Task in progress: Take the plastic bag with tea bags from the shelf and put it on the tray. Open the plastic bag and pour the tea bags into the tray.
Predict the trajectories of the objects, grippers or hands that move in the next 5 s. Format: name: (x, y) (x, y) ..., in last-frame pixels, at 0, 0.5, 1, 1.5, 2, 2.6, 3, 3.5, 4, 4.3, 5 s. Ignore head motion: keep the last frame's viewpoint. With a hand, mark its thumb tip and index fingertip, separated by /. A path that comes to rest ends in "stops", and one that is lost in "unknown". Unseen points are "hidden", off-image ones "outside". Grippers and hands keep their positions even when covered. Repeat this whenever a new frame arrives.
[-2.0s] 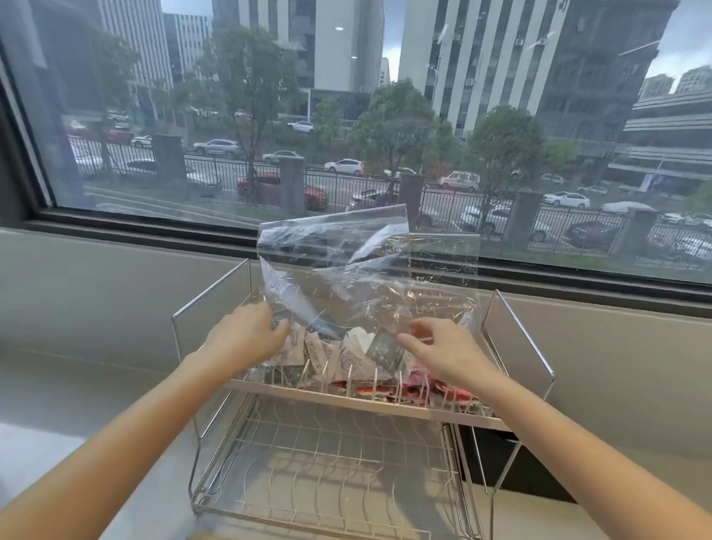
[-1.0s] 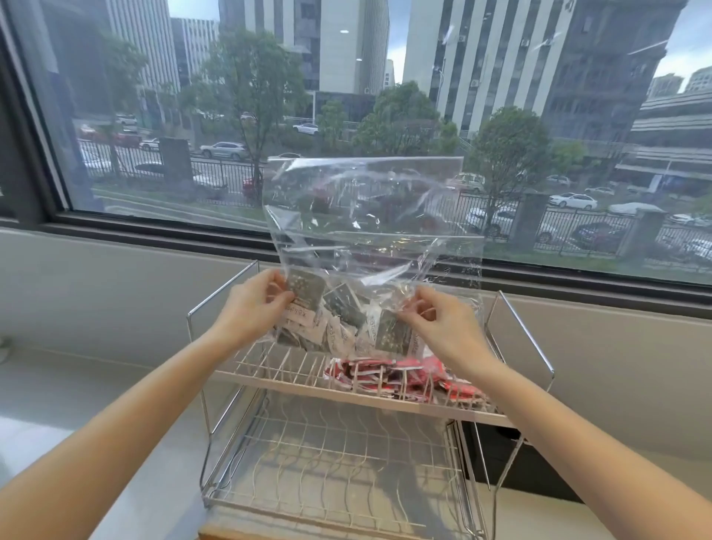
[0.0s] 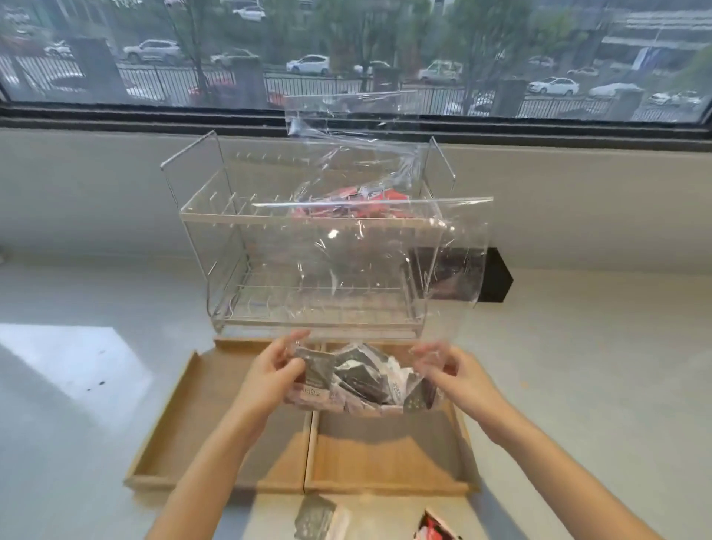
clear plastic zip bag: (367, 317) (372, 357) (373, 362) (383, 367) (378, 388) (377, 396) (381, 380) (386, 381) (390, 365) (386, 368) (383, 349)
bunch of green and white tea bags: (362, 379) (354, 415) (355, 420) (352, 424) (358, 433) stops
left hand: (300, 362)/(312, 331) (316, 376)/(313, 368) (303, 327)/(309, 321) (309, 321)/(315, 310) (327, 336)/(335, 329) (340, 342)/(346, 336) (323, 341)/(330, 326) (316, 335)/(326, 328) (320, 332)/(329, 328) (317, 334)/(327, 331) (309, 327)/(320, 326)
right hand: (414, 363)/(409, 352) (427, 388)/(411, 351) (441, 351)/(439, 335) (512, 247)/(488, 246) (337, 327)/(341, 358) (349, 352)/(341, 362) (377, 282)/(375, 284) (407, 304)/(427, 333) (427, 269)/(416, 299) (442, 313)/(438, 344) (482, 229)/(465, 251)

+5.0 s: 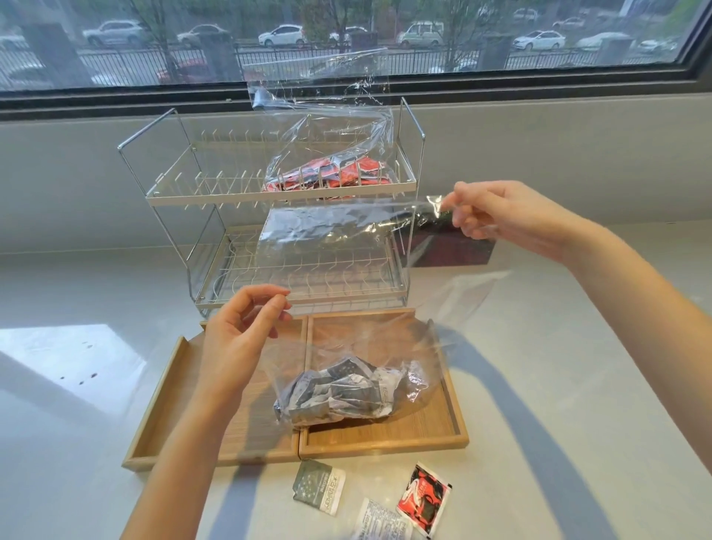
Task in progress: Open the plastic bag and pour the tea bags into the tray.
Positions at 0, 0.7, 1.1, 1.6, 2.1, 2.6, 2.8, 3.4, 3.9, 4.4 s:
clear plastic zip bag: (358, 314) (356, 305) (368, 311) (359, 322) (349, 335) (372, 377) (373, 388) (381, 376) (378, 343) (365, 283)
bunch of green and white tea bags: (339, 392) (341, 388) (340, 390) (350, 387) (360, 409) (375, 415) (376, 419) (381, 382) (374, 369) (370, 386)
left hand: (283, 299)/(291, 296) (276, 280)/(283, 273) (304, 349)/(292, 303) (310, 407)/(300, 389) (316, 405)/(299, 385) (325, 435)/(309, 403) (318, 446)/(307, 401) (291, 385)/(302, 376) (257, 306)/(278, 301) (224, 220)/(248, 213)
right hand: (451, 187)/(436, 211) (410, 372)/(407, 339) (400, 364)/(399, 365) (404, 397)/(397, 353) (423, 397)/(426, 402) (452, 415)/(451, 412) (460, 413)/(457, 403) (479, 350)/(479, 355) (493, 262)/(492, 268) (499, 165)/(499, 170)

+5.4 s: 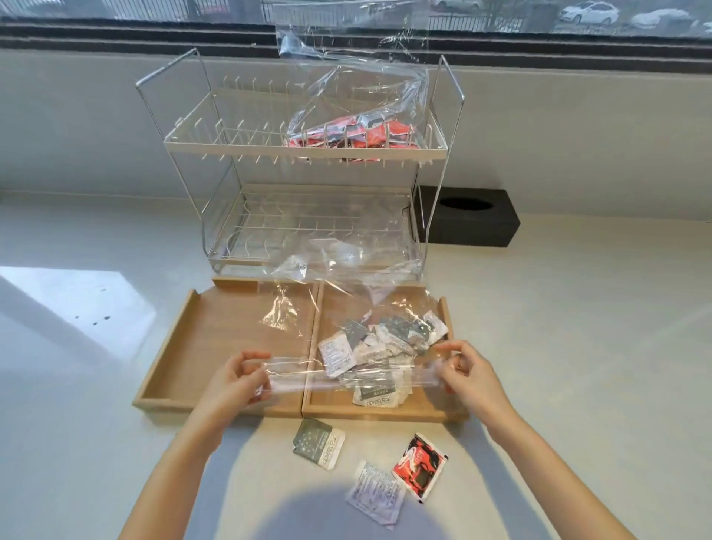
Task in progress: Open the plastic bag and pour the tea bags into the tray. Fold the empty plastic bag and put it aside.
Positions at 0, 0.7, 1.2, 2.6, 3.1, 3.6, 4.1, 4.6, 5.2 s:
clear plastic zip bag: (350, 328) (354, 375) (360, 392) (481, 328) (512, 307) (506, 301) (482, 289) (490, 276) (481, 281)
left hand: (264, 375)/(272, 356) (272, 336)/(287, 332) (283, 355)/(292, 356) (381, 251)/(392, 256) (439, 244)/(442, 235) (451, 251)/(448, 243) (477, 283)/(460, 258) (479, 276)/(461, 251) (412, 267)/(393, 229)
right hand: (433, 365)/(432, 352) (415, 322)/(428, 309) (422, 337)/(436, 324) (596, 240)/(601, 249) (605, 233)/(610, 235) (563, 248)/(561, 246) (512, 277)/(518, 254) (499, 281)/(500, 251) (436, 279)/(435, 234)

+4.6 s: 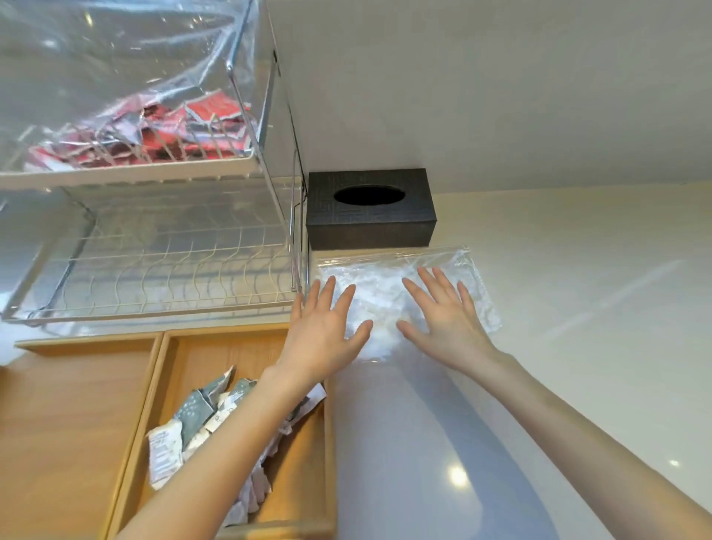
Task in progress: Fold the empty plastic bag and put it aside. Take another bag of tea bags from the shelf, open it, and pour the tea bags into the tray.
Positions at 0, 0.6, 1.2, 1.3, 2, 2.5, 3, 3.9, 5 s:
clear plastic zip bag: (395, 301) (365, 323) stops
clear plastic zip bag: (139, 78) (139, 78) (139, 78) (139, 78) (191, 73) (163, 52) outside (5, 388) outside
bunch of red tea bags: (145, 134) (145, 134) (145, 134) (145, 134) (155, 138) (129, 124) outside outside outside
left hand: (368, 315)/(350, 276) (202, 369)/(184, 300) outside outside (44, 63)/(29, 58) (10, 45)/(34, 58) outside outside outside
right hand: (397, 315)/(404, 270) (248, 379)/(251, 301) (69, 286)/(61, 181) (49, 243)/(37, 134) (175, 73)/(238, 44) (154, 14)/outside outside outside outside

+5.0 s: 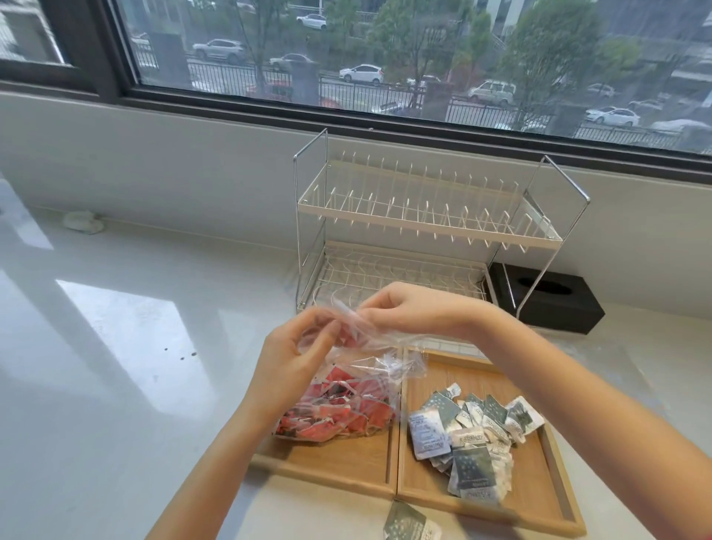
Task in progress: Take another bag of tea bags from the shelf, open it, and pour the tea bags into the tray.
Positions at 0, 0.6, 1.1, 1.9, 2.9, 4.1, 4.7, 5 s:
clear plastic zip bag: (345, 373) (350, 384) (342, 387) (345, 367) (343, 351) (322, 345) (326, 340) (334, 319)
bunch of red tea bags: (337, 409) (339, 411) (332, 416) (330, 421) (331, 421) (322, 422) (323, 424) (325, 412)
left hand: (344, 326)/(358, 324) (369, 344)/(357, 331) (343, 332)/(343, 326) (329, 308)/(329, 314) (292, 303)/(304, 303) (264, 305)/(266, 280) (295, 434)/(274, 373) (292, 416)/(267, 370)
right hand: (352, 317)/(363, 342) (357, 353)/(353, 358) (346, 335)/(346, 332) (385, 268)/(374, 237) (432, 275)/(410, 286) (360, 397)/(364, 382) (366, 425)/(368, 384) (375, 408)/(379, 382)

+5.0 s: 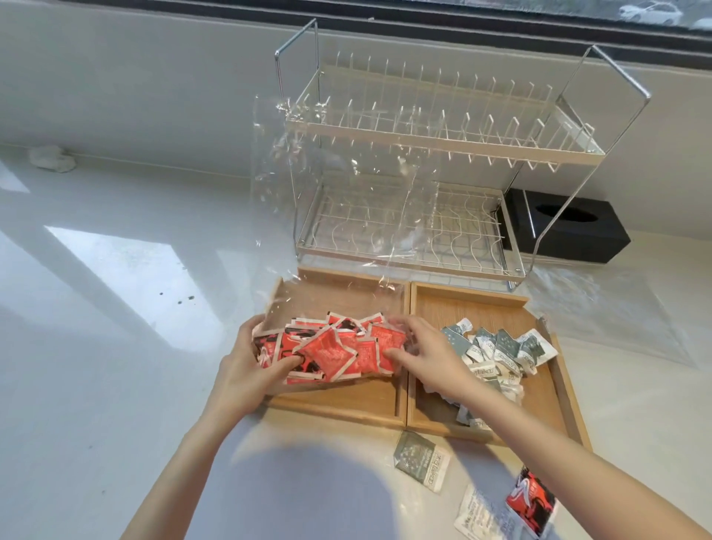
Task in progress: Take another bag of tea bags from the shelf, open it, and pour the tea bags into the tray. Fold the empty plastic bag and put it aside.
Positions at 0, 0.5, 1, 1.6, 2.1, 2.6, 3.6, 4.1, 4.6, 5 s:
clear plastic zip bag: (336, 256) (346, 345) (344, 351) (341, 338) (337, 252) (409, 210) (399, 352) (411, 344) (425, 338) (431, 344)
bunch of red tea bags: (332, 351) (346, 394) (341, 349) (343, 350) (339, 343) stops
left hand: (297, 357)/(267, 312) (287, 379)/(274, 371) (254, 362)/(265, 349) (217, 282)/(236, 284) (140, 142)/(170, 144) (235, 195)/(248, 185) (328, 356)/(306, 328) (329, 327)/(325, 309) (332, 308)/(331, 260) (340, 312)/(349, 298)
right hand: (383, 346)/(386, 320) (408, 381)/(408, 369) (430, 351)/(421, 360) (452, 288)/(443, 278) (494, 156)/(492, 140) (552, 184)/(564, 153) (495, 366)/(495, 340) (491, 339)/(497, 315) (524, 318)/(533, 281) (536, 313)/(530, 291)

